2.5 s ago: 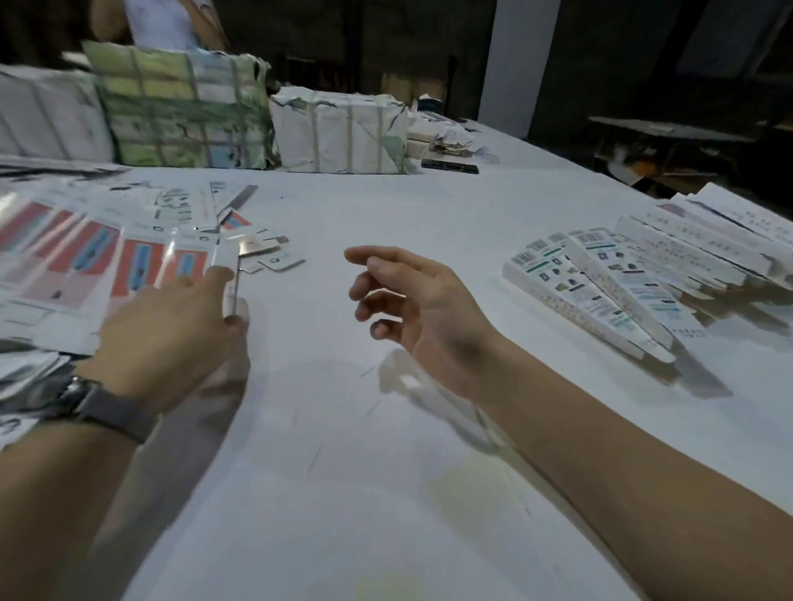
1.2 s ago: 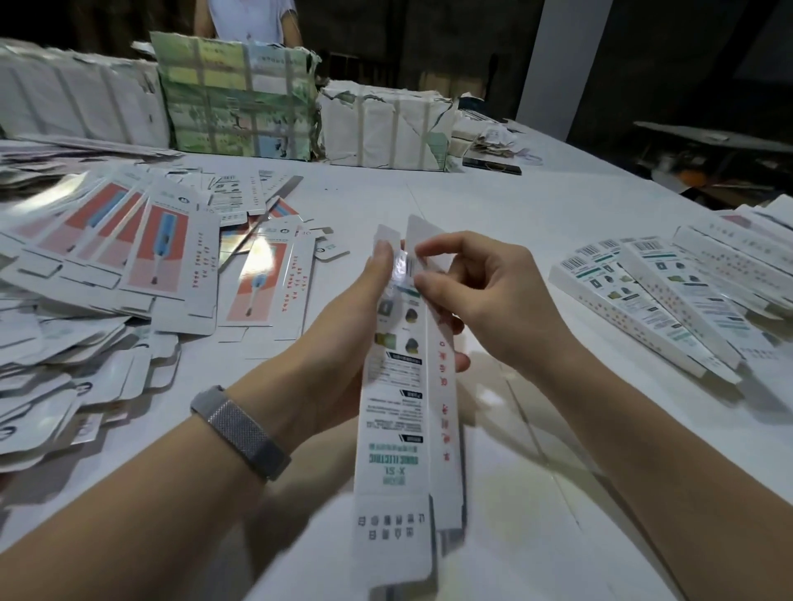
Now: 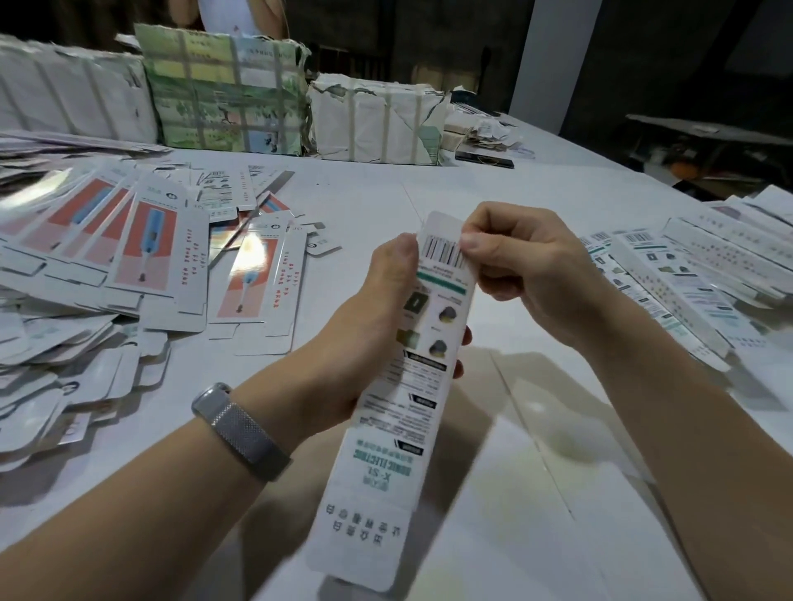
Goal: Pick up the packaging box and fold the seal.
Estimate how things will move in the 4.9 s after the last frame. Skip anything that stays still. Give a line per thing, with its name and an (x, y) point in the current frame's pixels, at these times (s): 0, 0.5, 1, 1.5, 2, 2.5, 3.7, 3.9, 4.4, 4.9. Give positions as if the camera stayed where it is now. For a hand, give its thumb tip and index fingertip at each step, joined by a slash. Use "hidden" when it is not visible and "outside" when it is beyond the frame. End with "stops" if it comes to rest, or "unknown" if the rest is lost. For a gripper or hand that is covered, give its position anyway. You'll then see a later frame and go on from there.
white printed toothbrush box: (399, 397) (411, 377) (411, 376) (421, 405) (404, 403) (395, 406) (586, 232) (696, 189) (736, 283) (736, 283)
white printed toothbrush box: (256, 279) (256, 279) (256, 279) (256, 279) (256, 279) (256, 279) (256, 279) (256, 279) (256, 279) (284, 263)
left hand: (414, 239)/(451, 266) (401, 242)/(402, 228) (408, 237)/(415, 226) (431, 241)/(420, 199) (433, 251)/(437, 212) (422, 248)/(436, 232) (397, 236)/(375, 169) (419, 244)/(414, 209) (345, 292)/(336, 258) (308, 292)/(290, 297)
right hand: (463, 242)/(479, 263) (433, 232)/(428, 211) (433, 247)/(440, 210) (446, 234)/(451, 240) (453, 233)/(457, 250) (450, 230)/(447, 257) (546, 183)/(553, 118) (689, 214)/(684, 189) (519, 217)/(499, 207) (404, 296)/(389, 294)

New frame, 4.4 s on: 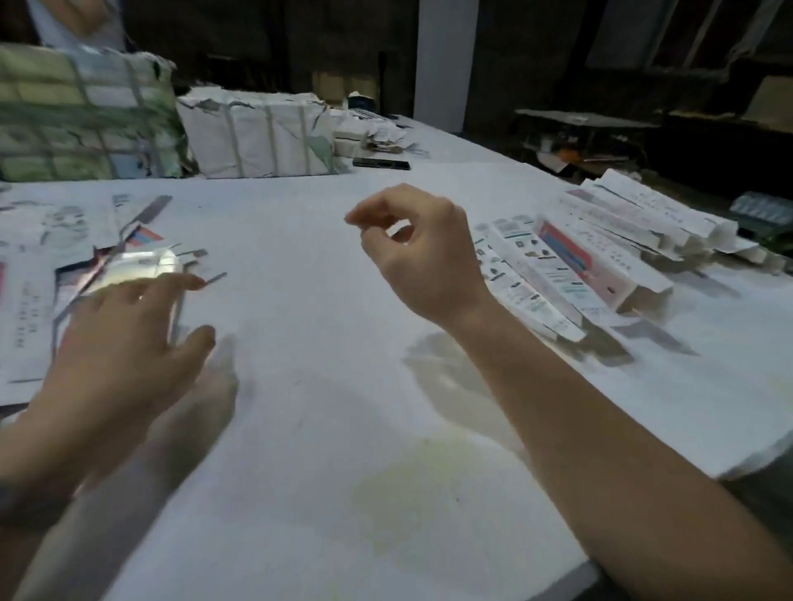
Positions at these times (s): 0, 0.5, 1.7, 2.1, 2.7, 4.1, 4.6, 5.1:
white printed toothbrush box: (134, 270) (130, 308) (247, 383) (279, 393) (263, 417) (273, 421) (295, 426) (285, 442)
left hand: (212, 327)/(204, 290) (172, 333)/(153, 342) (240, 254)/(284, 297) (288, 305)/(314, 247) (292, 253)/(345, 289) (273, 311)/(265, 245) (282, 306)/(264, 255) (294, 314)/(267, 253)
right hand: (374, 227)/(352, 219) (271, 322)/(245, 325) (279, 282)/(270, 242) (314, 232)/(332, 262) (304, 261)/(318, 279) (300, 240)/(279, 252) (301, 252)/(312, 200) (305, 260)/(294, 269)

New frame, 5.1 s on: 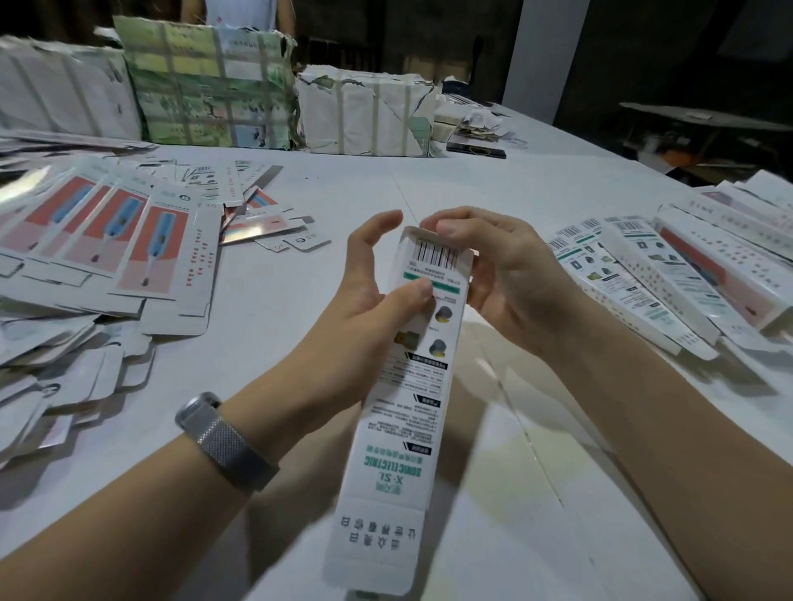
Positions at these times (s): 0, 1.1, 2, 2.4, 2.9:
white printed toothbrush box: (405, 403) (392, 419) (390, 421) (386, 426) (390, 409)
left hand: (422, 282)/(405, 219) (434, 300)/(445, 236) (426, 294)/(436, 238) (422, 297)/(452, 234) (414, 284)/(413, 236)
right hand: (436, 231)/(425, 238) (463, 247)/(458, 264) (441, 247)/(449, 264) (455, 249)/(449, 261) (443, 219)/(432, 245)

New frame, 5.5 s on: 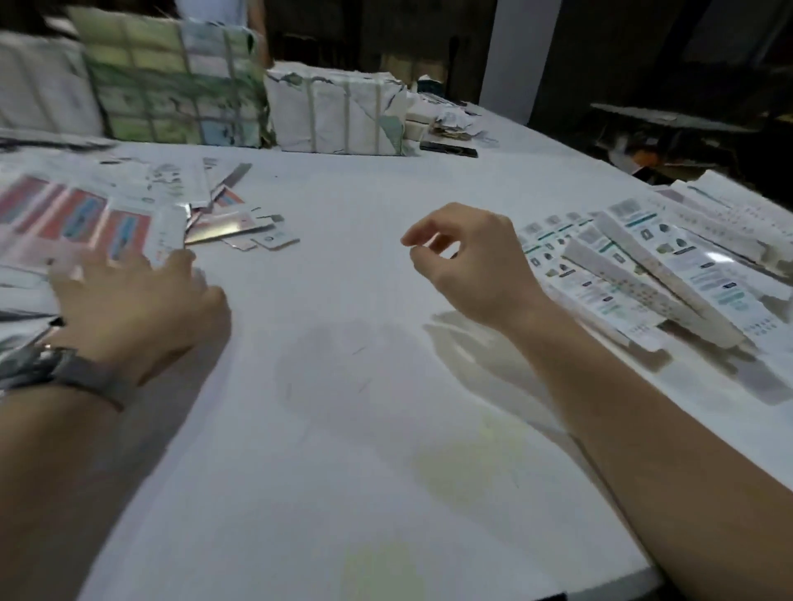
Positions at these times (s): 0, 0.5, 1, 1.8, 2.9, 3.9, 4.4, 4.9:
white printed toothbrush box: (130, 238) (183, 239) (287, 281) (331, 352) (314, 388) (363, 380) (336, 400) (323, 404)
left hand: (209, 281)/(181, 257) (243, 282)/(244, 236) (325, 286)/(326, 206) (351, 243)/(373, 221) (376, 324)/(361, 197) (374, 271)/(352, 206) (384, 285)/(370, 220) (385, 296)/(385, 224)
right hand: (418, 250)/(403, 246) (364, 282)/(346, 282) (392, 210)/(407, 165) (401, 212)/(395, 232) (372, 241)/(405, 241) (379, 235)/(400, 190) (393, 233)/(373, 242) (404, 241)/(403, 253)

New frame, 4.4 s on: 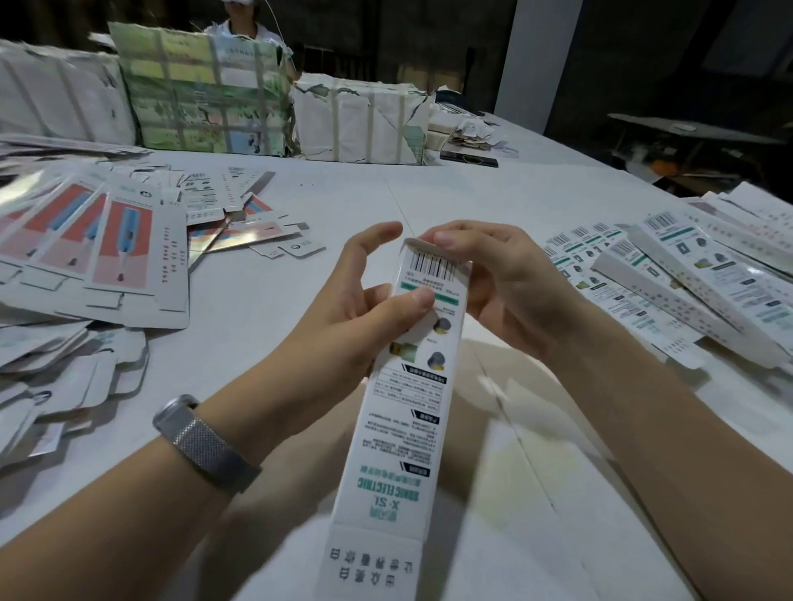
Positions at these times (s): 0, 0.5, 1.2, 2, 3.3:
white printed toothbrush box: (403, 415) (388, 418) (369, 410) (486, 223) (686, 232)
white printed toothbrush box: (134, 248) (134, 248) (134, 248) (134, 248) (173, 240)
left hand: (429, 296)/(412, 230) (430, 308)/(428, 235) (401, 276)/(386, 235) (380, 256)/(353, 191) (209, 292)/(203, 269)
right hand: (435, 243)/(414, 252) (444, 252)/(445, 264) (433, 245)/(397, 238) (453, 261)/(460, 171) (401, 321)/(388, 322)

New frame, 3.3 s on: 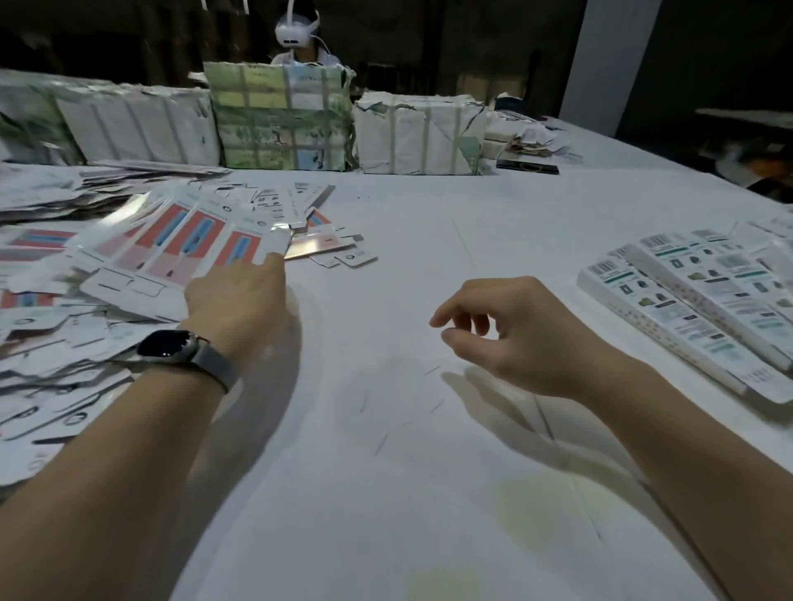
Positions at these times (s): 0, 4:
white printed toothbrush box: (245, 252) (425, 401)
left hand: (273, 298)/(268, 277) (480, 292)/(463, 256)
right hand: (446, 332)/(433, 332) (499, 251)/(511, 279)

